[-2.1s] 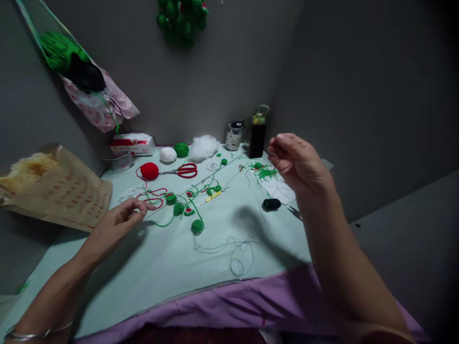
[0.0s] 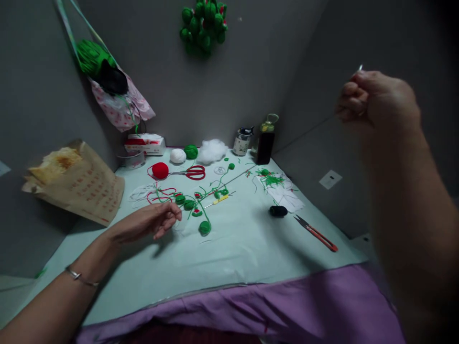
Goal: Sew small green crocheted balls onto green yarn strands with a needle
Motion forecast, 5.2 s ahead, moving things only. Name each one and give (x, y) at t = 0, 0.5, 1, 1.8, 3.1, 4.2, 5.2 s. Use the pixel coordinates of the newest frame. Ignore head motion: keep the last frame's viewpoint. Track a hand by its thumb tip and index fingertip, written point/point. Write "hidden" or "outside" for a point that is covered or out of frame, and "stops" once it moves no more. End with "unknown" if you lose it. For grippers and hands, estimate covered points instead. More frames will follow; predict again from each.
thin dark thread with sewing needle: (255, 165) (232, 192) (237, 212) (256, 206) (248, 176) (231, 210) (200, 218)
left hand: (175, 203)/(180, 221) (129, 245)/(124, 251) (131, 242)/(123, 244) (111, 248)/(106, 254) (146, 217)/(149, 229) (144, 231)/(150, 235) (178, 200)/(183, 199)
right hand: (350, 83)/(359, 81) (315, 144)/(317, 140) (310, 147)/(311, 146) (321, 143)/(323, 142) (338, 114)/(337, 117) (276, 159)/(269, 155) (198, 208)/(201, 213)

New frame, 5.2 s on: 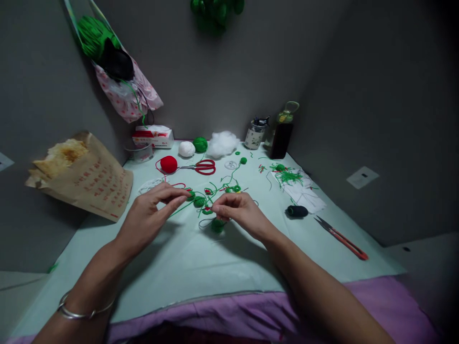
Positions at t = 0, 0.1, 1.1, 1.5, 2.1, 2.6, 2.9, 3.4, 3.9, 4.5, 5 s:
thin dark thread with sewing needle: (214, 219) (213, 219) (230, 213) (235, 211) (230, 214) (227, 217) stops
left hand: (190, 198)/(194, 197) (202, 204)/(205, 203) (217, 203)/(215, 205) (195, 193)/(192, 196) (224, 208)/(223, 208) (221, 204)/(218, 209) (221, 205)/(218, 210) (220, 203)/(216, 207) (214, 196)/(212, 198) (211, 196)/(210, 200) (209, 193)/(206, 196)
right hand: (212, 208)/(214, 213) (213, 207)/(214, 212) (226, 197)/(227, 201) (235, 190)/(236, 194) (229, 191)/(230, 196) (219, 200)/(220, 202) (218, 200)/(220, 204) (218, 200)/(221, 205) (219, 197)/(223, 203) (222, 198)/(224, 201) (223, 200)/(224, 204)

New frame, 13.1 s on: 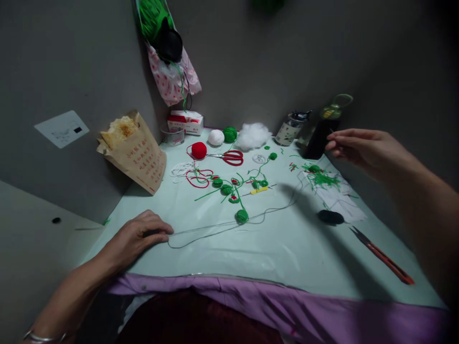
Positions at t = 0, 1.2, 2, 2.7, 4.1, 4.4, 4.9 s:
thin dark thread with sewing needle: (258, 215) (267, 188) (292, 201) stops
left hand: (168, 236)/(171, 236) (146, 233)/(150, 232) (241, 199)/(235, 209) (243, 181)/(240, 185) (248, 192)/(248, 183) (250, 195)/(250, 180) (246, 199)/(246, 190)
right hand: (334, 141)/(329, 139) (415, 124)/(423, 125) (244, 216)/(233, 210) (252, 193)/(249, 196) (252, 193)/(247, 195) (250, 195)/(243, 194) (249, 197)/(244, 198)

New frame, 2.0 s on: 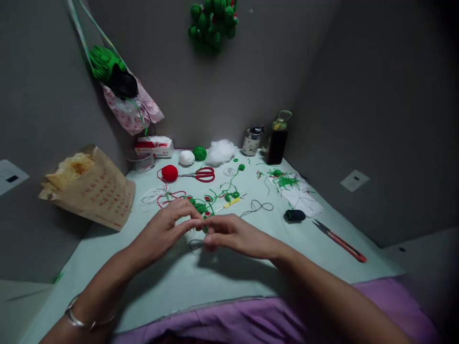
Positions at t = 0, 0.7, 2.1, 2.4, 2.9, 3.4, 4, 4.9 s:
thin dark thread with sewing needle: (247, 212) (253, 209) (256, 209) (255, 209) (256, 209) (234, 221) (242, 219) (257, 210)
left hand: (203, 219)/(201, 230) (207, 200)/(206, 204) (214, 210)/(214, 200) (216, 213)/(216, 197) (213, 217)/(213, 207) (201, 207)/(201, 204) (213, 219)/(215, 220) (213, 212)/(213, 196)
right hand: (204, 238)/(196, 232) (218, 209)/(216, 213) (219, 209)/(216, 212) (217, 212)/(212, 211) (216, 215)/(212, 216) (226, 201)/(224, 204) (216, 213)/(214, 217) (216, 213)/(211, 210)

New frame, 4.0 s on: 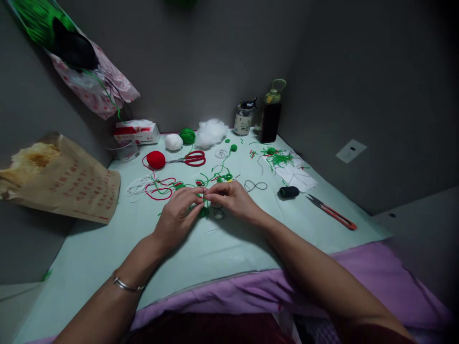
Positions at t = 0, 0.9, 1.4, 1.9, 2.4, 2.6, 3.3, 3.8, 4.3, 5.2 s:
thin dark thread with sewing needle: (233, 201) (248, 190) (247, 189) (231, 201) (227, 203) (228, 205) (248, 189) (248, 189) (226, 205) (224, 207)
left hand: (203, 204)/(205, 205) (201, 196)/(201, 180) (200, 204)/(201, 189) (190, 194)/(190, 183) (191, 194)/(190, 197) (187, 187)/(184, 193) (203, 204)/(206, 200) (205, 205)/(195, 200) (194, 196)/(183, 193) (195, 195)/(194, 187)
right hand: (205, 198)/(204, 202) (205, 198)/(199, 195) (203, 201)/(197, 202) (208, 193)/(207, 195) (215, 183)/(214, 184) (208, 191)/(207, 193) (205, 197)/(204, 198) (201, 200)/(201, 201) (210, 193)/(207, 193) (210, 191)/(210, 194)

